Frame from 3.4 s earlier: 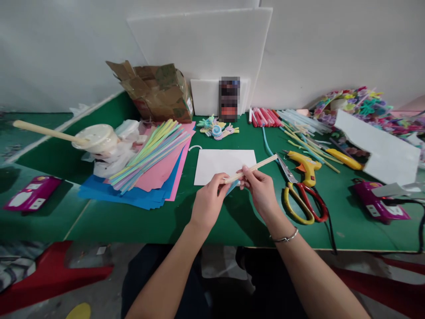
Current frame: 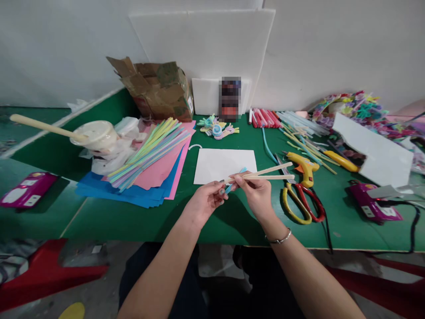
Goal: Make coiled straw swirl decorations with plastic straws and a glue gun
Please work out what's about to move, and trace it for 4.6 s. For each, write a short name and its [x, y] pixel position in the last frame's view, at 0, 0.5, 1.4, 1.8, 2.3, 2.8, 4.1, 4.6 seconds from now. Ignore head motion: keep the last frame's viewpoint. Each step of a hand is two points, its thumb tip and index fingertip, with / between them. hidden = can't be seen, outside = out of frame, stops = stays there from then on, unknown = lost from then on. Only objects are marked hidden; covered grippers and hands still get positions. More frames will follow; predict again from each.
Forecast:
left hand: [224, 183]/[223, 188] [216, 178]/[215, 185] [227, 186]/[233, 186] [227, 184]/[230, 183] [223, 180]/[226, 181] [221, 178]/[221, 184] [227, 181]/[223, 192] [234, 186]/[233, 178]
right hand: [235, 177]/[230, 180] [241, 169]/[234, 177] [245, 171]/[240, 173] [245, 172]/[243, 171] [240, 175]/[238, 173] [236, 177]/[235, 175] [237, 176]/[236, 178] [240, 171]/[241, 172]

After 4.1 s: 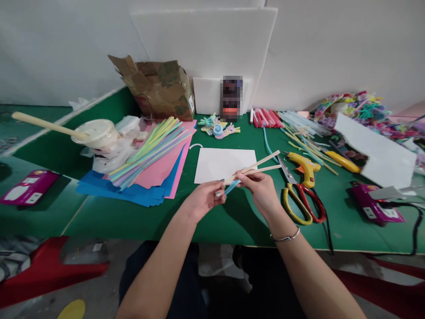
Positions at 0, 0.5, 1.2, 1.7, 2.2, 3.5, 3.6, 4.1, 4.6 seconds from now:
left hand: [227, 180]/[224, 191] [235, 186]/[234, 177] [224, 180]/[225, 186] [230, 182]/[227, 180] [227, 182]/[228, 187] [226, 180]/[228, 183] [226, 181]/[227, 188] [226, 181]/[226, 188] [218, 178]/[222, 180]
right hand: [237, 175]/[237, 177] [241, 171]/[242, 171] [239, 173]/[240, 173] [244, 171]/[244, 172] [244, 170]/[244, 172] [244, 169]/[244, 171] [244, 170]/[244, 172] [246, 169]/[243, 171] [248, 170]/[243, 168]

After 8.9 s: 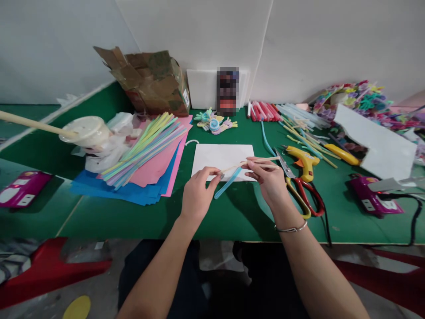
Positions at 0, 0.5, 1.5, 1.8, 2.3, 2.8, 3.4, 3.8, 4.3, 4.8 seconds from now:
left hand: [218, 175]/[220, 174] [215, 172]/[215, 179] [217, 173]/[217, 170] [224, 180]/[227, 175] [220, 177]/[221, 179] [221, 173]/[216, 184] [222, 179]/[224, 174] [222, 177]/[224, 177] [221, 177]/[221, 179] [220, 180]/[221, 183]
right hand: [248, 162]/[249, 163] [243, 165]/[242, 165] [247, 161]/[251, 161] [247, 160]/[255, 162] [254, 156]/[253, 159] [256, 156]/[256, 159] [258, 155]/[259, 160] [256, 155]/[257, 160] [257, 155]/[257, 154] [258, 156]/[255, 157]

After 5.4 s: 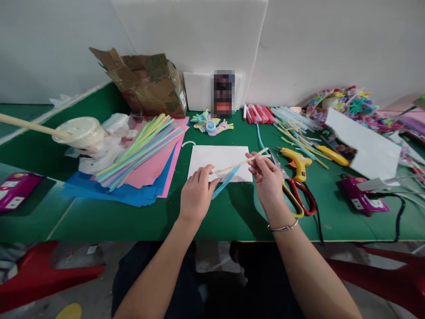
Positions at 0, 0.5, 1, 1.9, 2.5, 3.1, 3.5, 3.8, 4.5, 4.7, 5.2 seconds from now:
left hand: [218, 179]/[215, 171] [220, 181]/[223, 178] [216, 175]/[213, 185] [224, 186]/[228, 181] [218, 181]/[219, 184] [224, 182]/[223, 171] [220, 181]/[227, 175] [220, 184]/[224, 178] [218, 174]/[217, 189] [219, 174]/[218, 189] [226, 179]/[223, 193]

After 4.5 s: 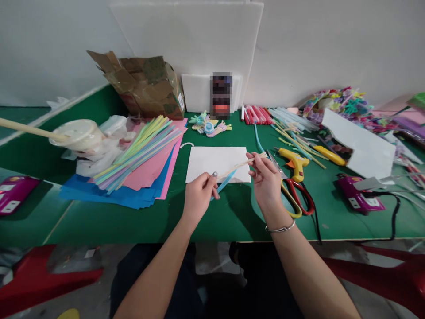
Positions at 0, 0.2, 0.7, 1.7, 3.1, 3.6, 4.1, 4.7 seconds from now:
pale yellow and blue straw bundle: [234, 168] [235, 168] [235, 173] [232, 184] [220, 186] [224, 179] stops
left hand: [216, 175]/[215, 190] [217, 175]/[216, 190] [224, 180]/[222, 194] [227, 179]/[228, 181] [213, 180]/[210, 186] [216, 176]/[218, 174] [218, 177]/[222, 175] [218, 176]/[217, 179]
right hand: [255, 157]/[253, 157] [256, 157]/[252, 156] [259, 156]/[255, 155] [228, 183]/[224, 190] [225, 183]/[220, 185] [227, 177]/[225, 185] stops

